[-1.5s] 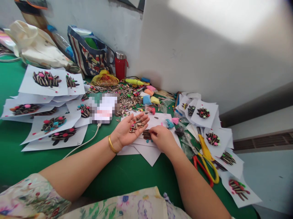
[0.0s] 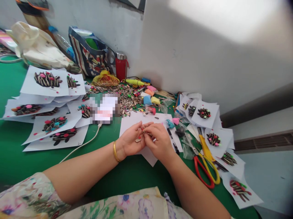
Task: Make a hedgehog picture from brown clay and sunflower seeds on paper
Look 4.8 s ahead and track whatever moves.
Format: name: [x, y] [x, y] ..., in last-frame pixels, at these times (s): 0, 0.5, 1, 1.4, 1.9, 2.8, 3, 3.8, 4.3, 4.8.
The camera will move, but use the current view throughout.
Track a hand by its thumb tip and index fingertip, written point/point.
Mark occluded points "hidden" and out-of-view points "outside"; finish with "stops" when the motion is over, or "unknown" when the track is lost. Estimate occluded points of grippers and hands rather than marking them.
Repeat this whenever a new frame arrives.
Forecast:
handful of sunflower seeds: [141, 134] [140, 128] [137, 124] [137, 125] [137, 125] [140, 129] [140, 129] [143, 133] [142, 133] [137, 125]
striped sunflower seed: [143, 131] [154, 128] [152, 134] [151, 135] [150, 135] hidden hidden hidden hidden hidden
striped sunflower seed: hidden hidden hidden hidden hidden hidden hidden hidden [146, 129] [158, 127]
left hand: [144, 123]/[153, 122] [137, 116]/[147, 116] [134, 115]/[143, 113] [134, 115]/[143, 114] [134, 115]/[143, 114] [139, 118]/[149, 118] [140, 118]/[150, 118] [143, 121]/[153, 121] [143, 121]/[153, 121] [134, 114]/[144, 112]
right hand: [146, 134]/[142, 133] [157, 130]/[153, 130] [155, 136]/[152, 137] [153, 135]/[151, 137] [152, 135]/[150, 136] [147, 137]/[139, 132] [148, 134]/[143, 132] [151, 132]/[148, 131] [150, 133]/[146, 131] [160, 129]/[156, 127]

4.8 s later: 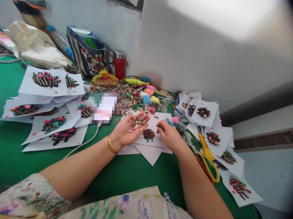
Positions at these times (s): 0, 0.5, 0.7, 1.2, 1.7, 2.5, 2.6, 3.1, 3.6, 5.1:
handful of sunflower seeds: [136, 124] [136, 124] [136, 124] [136, 124] [137, 124] [141, 135] [141, 136] [143, 137] hidden [143, 136]
striped sunflower seed: [157, 127] [152, 135] [151, 136] [150, 136] [150, 136] hidden hidden hidden hidden hidden
striped sunflower seed: hidden hidden hidden hidden hidden [145, 131] [145, 131] [150, 128] [150, 129] [149, 132]
left hand: [134, 113]/[143, 112] [133, 114]/[143, 112] [134, 114]/[143, 112] [134, 114]/[143, 113] [134, 114]/[144, 113] [144, 123]/[153, 121] [145, 123]/[153, 122] [150, 125]/[149, 132] [152, 128]/[150, 131] [148, 127]/[149, 131]
right hand: [159, 128]/[155, 127] [155, 137]/[152, 137] [154, 135]/[152, 137] [152, 135]/[151, 137] [152, 134]/[151, 137] [147, 132]/[145, 133] [148, 132]/[146, 133] [153, 130]/[151, 131] [152, 130]/[150, 130] [150, 134]/[149, 136]

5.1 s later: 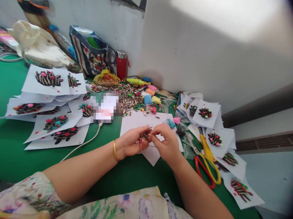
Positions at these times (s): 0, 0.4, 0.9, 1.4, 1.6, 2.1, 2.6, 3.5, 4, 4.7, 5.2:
handful of sunflower seeds: [144, 136] hidden hidden hidden hidden [136, 127] [143, 132] [139, 129] [140, 139] [146, 135] [145, 136]
left hand: [149, 127]/[150, 131] [151, 127]/[148, 130] [143, 120]/[144, 122] [143, 120]/[143, 121] [143, 120]/[143, 122] [138, 117]/[143, 119] [141, 117]/[153, 123] [136, 114]/[149, 118] [142, 120]/[153, 128] [140, 118]/[155, 126] [145, 121]/[153, 126]
right hand: [152, 134]/[151, 136] [156, 131]/[153, 131] [153, 138]/[151, 139] [153, 137]/[151, 140] [152, 137]/[151, 140] [151, 137]/[151, 140] [152, 132]/[149, 128] [158, 128]/[155, 124] [143, 136]/[138, 133] [153, 130]/[148, 127] [153, 130]/[149, 128]

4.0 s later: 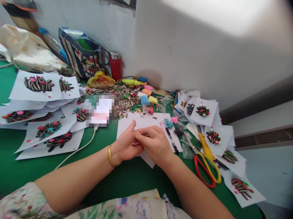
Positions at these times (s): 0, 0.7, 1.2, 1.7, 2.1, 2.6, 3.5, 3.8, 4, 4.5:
handful of sunflower seeds: [136, 142] [142, 138] [142, 138] [143, 139] [144, 137] [139, 135] hidden hidden hidden hidden
dark sunflower seed: hidden hidden hidden hidden [150, 130] [155, 126] [148, 129] [147, 129] [148, 126] [157, 120]
left hand: [138, 122]/[149, 130] [137, 121]/[151, 128] [141, 123]/[150, 129] [143, 125]/[151, 130] [142, 123]/[152, 129] [142, 122]/[149, 127] [150, 129]/[144, 134] [148, 127]/[143, 133] [144, 124]/[144, 127] [138, 109]/[140, 112]
right hand: [139, 139]/[134, 136] [150, 133]/[144, 129] [150, 132]/[146, 130] [148, 133]/[143, 130] [152, 131]/[148, 131] [160, 126]/[157, 127] [151, 133]/[148, 131] [150, 133]/[147, 132] [153, 129]/[150, 127] [160, 122]/[158, 120]

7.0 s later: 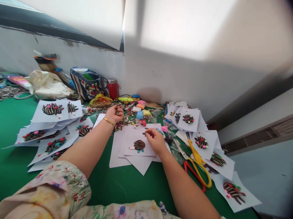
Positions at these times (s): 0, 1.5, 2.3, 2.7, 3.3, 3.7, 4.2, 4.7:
handful of sunflower seeds: [117, 111] [132, 140] [126, 133] [126, 133] [126, 134] [127, 134] [127, 136] [131, 139]
dark sunflower seed: [144, 133] [141, 137] [145, 140] [144, 141] [143, 142] [143, 142] [143, 142] hidden
left hand: [118, 106]/[118, 107] [132, 132]/[138, 129] [124, 126]/[129, 123] [125, 127]/[129, 124] [125, 127]/[130, 124] [125, 127]/[130, 125] [127, 128]/[131, 125] [132, 130]/[138, 130]
right hand: [147, 134]/[145, 133] [144, 137]/[141, 132] [146, 140]/[144, 140] [146, 141]/[144, 142] [145, 142]/[143, 143] [145, 142]/[142, 143] [145, 142]/[142, 142] [145, 135]/[143, 130]

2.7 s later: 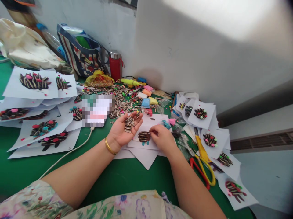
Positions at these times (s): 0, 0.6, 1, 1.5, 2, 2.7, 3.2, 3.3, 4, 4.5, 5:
handful of sunflower seeds: [130, 122] [131, 123] [131, 123] [131, 125] [136, 130] [138, 133] [138, 138] [139, 138] [134, 126] stops
striped sunflower seed: hidden hidden hidden hidden hidden hidden [142, 130] [142, 130] [150, 133] stops
left hand: [129, 114]/[135, 112] [129, 115]/[136, 112] [130, 115]/[136, 113] [131, 116]/[138, 114] [137, 120]/[146, 120] [139, 121]/[149, 122] [143, 124]/[147, 126] [142, 124]/[147, 126] [132, 115]/[141, 113] stops
right hand: [152, 133]/[149, 133] [151, 133]/[148, 134] [150, 134]/[147, 134] [150, 133]/[146, 134] [154, 126]/[152, 121] [150, 130]/[147, 127] [146, 133]/[143, 131] [147, 132]/[143, 131] [155, 133]/[152, 132] [153, 135]/[150, 135] [151, 134]/[148, 135]

